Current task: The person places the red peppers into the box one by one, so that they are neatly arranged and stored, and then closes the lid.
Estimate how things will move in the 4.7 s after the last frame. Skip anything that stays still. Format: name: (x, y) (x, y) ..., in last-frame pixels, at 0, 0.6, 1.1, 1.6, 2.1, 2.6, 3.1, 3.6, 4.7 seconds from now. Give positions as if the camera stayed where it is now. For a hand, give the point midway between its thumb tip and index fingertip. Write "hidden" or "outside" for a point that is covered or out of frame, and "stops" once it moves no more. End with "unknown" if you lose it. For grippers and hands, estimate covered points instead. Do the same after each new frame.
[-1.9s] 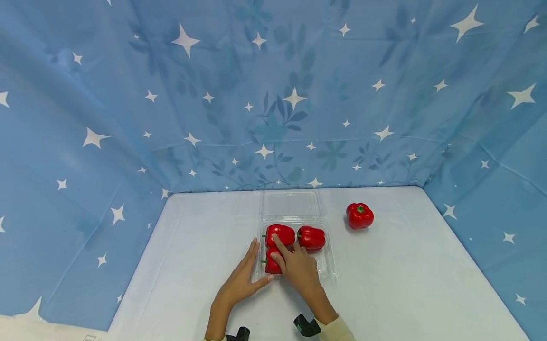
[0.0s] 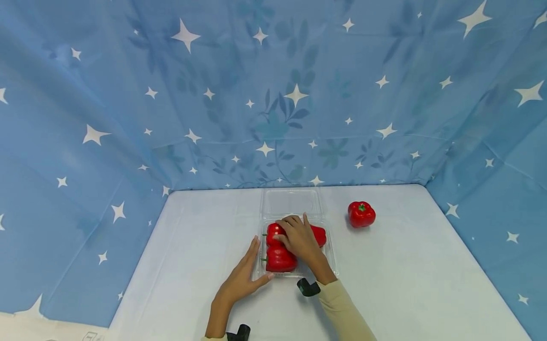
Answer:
red bell pepper: (361, 214) (361, 214) (361, 214) (361, 214) (357, 211) (359, 212) (360, 213) (362, 212) (337, 219)
right hand: (280, 230) (280, 231) (280, 231) (305, 214) (356, 205) (364, 210) (366, 214) (369, 214) (347, 221)

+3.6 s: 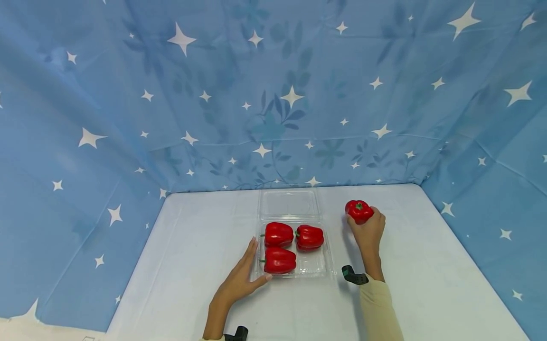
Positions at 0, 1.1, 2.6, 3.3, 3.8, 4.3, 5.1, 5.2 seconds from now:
red bell pepper: (359, 211) (334, 219) (314, 256) stops
right hand: (365, 214) (344, 220) (315, 257) (314, 259) (312, 256) (311, 256) (319, 245) (323, 241)

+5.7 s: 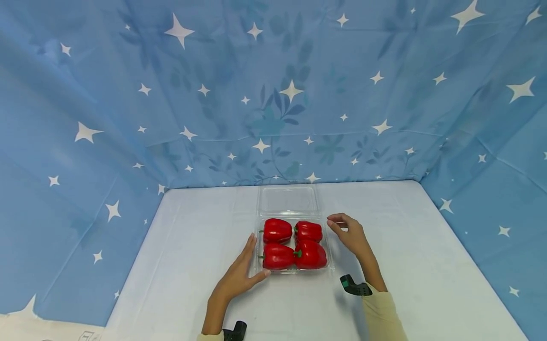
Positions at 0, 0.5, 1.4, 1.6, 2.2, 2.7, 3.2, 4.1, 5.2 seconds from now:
clear plastic hinged box lid: (288, 199) (288, 199) (289, 199) (288, 199) (290, 186) (293, 204) (293, 237) stops
right hand: (333, 221) (334, 205) (327, 205) (327, 204) (330, 196) (337, 205) (336, 232) (339, 248) (335, 271)

